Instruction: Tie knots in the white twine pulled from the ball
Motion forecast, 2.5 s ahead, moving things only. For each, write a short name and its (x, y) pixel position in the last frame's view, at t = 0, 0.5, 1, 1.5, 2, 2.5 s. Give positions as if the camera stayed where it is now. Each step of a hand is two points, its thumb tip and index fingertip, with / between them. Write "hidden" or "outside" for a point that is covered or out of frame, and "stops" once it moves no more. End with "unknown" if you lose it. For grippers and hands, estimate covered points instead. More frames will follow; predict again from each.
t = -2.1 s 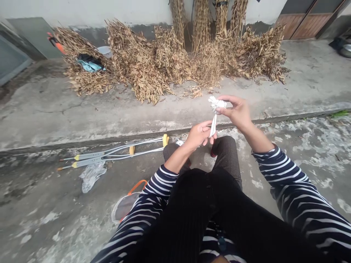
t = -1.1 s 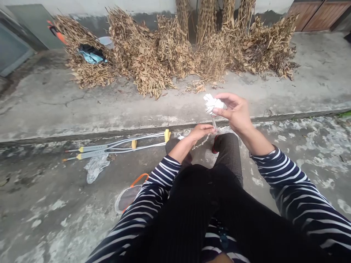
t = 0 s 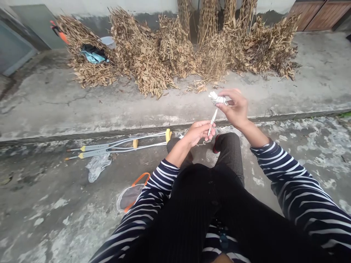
ball of white twine: (218, 99) (212, 124) (213, 121) (219, 106) (223, 97) (217, 116)
left hand: (215, 124)/(214, 127) (212, 117)/(209, 123) (208, 116)/(207, 118) (218, 117)/(215, 122) (215, 124)/(212, 130) (210, 99)/(205, 109)
right hand: (214, 103)/(216, 97) (213, 128)/(208, 124) (215, 128)/(212, 119) (221, 109)/(221, 101) (221, 101)/(219, 98) (218, 120)/(212, 115)

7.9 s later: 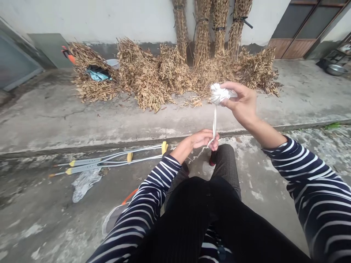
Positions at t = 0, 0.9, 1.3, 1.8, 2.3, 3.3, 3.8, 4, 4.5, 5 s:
ball of white twine: (220, 94) (202, 141) (207, 136) (209, 134) (206, 142) (226, 106) (206, 119) (212, 116) (224, 101) (244, 82)
left hand: (218, 138)/(216, 140) (199, 111)/(204, 118) (197, 132)/(197, 136) (209, 138)/(210, 131) (203, 142)/(206, 144) (202, 151)/(202, 152) (208, 124)/(209, 120) (207, 131)/(208, 134) (201, 147)/(201, 149) (195, 140)/(196, 134)
right hand: (215, 99)/(217, 88) (205, 145)/(202, 134) (207, 140)/(209, 131) (207, 138)/(210, 129) (205, 145)/(207, 137) (221, 113)/(227, 103) (203, 125)/(206, 118) (208, 119)/(212, 113) (219, 103)/(229, 97) unknown

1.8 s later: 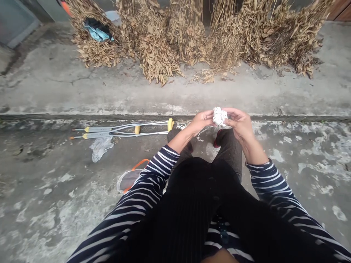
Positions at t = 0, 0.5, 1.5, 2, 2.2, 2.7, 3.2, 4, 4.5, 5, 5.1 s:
ball of white twine: (220, 117) (215, 125) (250, 83) (221, 98) (228, 94) (249, 75) (281, 50) (233, 91) (224, 102) (241, 78) (236, 86)
left hand: (220, 121)/(222, 113) (212, 125)/(215, 127) (209, 134)/(208, 135) (221, 104)/(222, 100) (218, 113)/(219, 116) (208, 129)/(208, 131) (203, 121)/(204, 114) (224, 108)/(223, 111) (222, 118)/(219, 119) (219, 125)/(216, 127) (217, 122)/(216, 122)
right hand: (218, 121)/(223, 111) (215, 129)/(218, 120) (244, 90)/(254, 77) (216, 105)/(221, 96) (223, 98)/(229, 91) (244, 77)/(258, 69) unknown

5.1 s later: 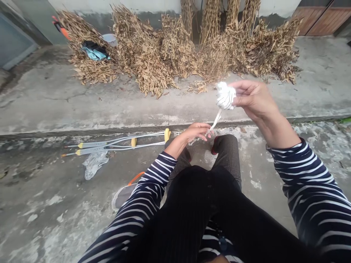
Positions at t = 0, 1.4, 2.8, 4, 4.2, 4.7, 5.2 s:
ball of white twine: (225, 96) (214, 115) (209, 131) (217, 136) (223, 129) (225, 120) (224, 117)
left hand: (211, 130)/(211, 129) (216, 129)/(216, 131) (207, 129)/(210, 125) (215, 135)/(216, 138) (217, 134)/(214, 140) (216, 142)/(211, 147) (215, 123)/(216, 113)
right hand: (224, 104)/(226, 90) (215, 118)/(211, 115) (213, 136)/(211, 124) (220, 140)/(218, 127) (225, 134)/(222, 123) (224, 125)/(223, 116) (226, 121)/(224, 111)

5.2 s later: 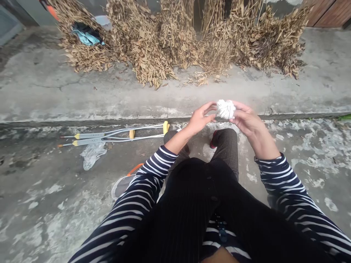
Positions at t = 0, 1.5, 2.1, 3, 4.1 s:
ball of white twine: (225, 110) (214, 130) (229, 121) (293, 95) (312, 58)
left hand: (216, 116)/(217, 105) (208, 122)/(212, 124) (217, 124)/(215, 126) (178, 118)/(177, 120) (196, 92)/(201, 94)
right hand: (228, 113)/(226, 103) (217, 133)/(216, 121) (230, 126)/(225, 113) unknown

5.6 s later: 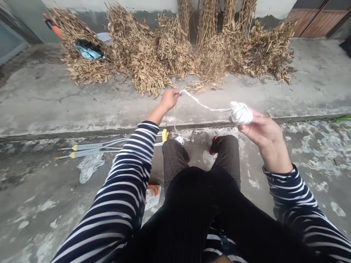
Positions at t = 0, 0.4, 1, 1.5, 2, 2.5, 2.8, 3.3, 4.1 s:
ball of white twine: (241, 113) (231, 113) (220, 132) (224, 124) (228, 116) (217, 121) (214, 129) (212, 130) (220, 128)
left hand: (181, 99)/(185, 101) (217, 119)/(220, 111) (211, 115)/(209, 119) (203, 123)/(204, 123) (203, 127)/(198, 126) (212, 98)/(215, 104) (215, 102)/(213, 108) (211, 126)/(214, 123) (213, 129)/(213, 130)
right hand: (243, 116)/(236, 104) (232, 116)/(227, 106) (223, 133)/(220, 125) (226, 128)/(222, 121) (229, 119)/(226, 113) (218, 124)/(216, 119) (215, 132)/(212, 125) (216, 134)/(213, 124) (222, 131)/(219, 122)

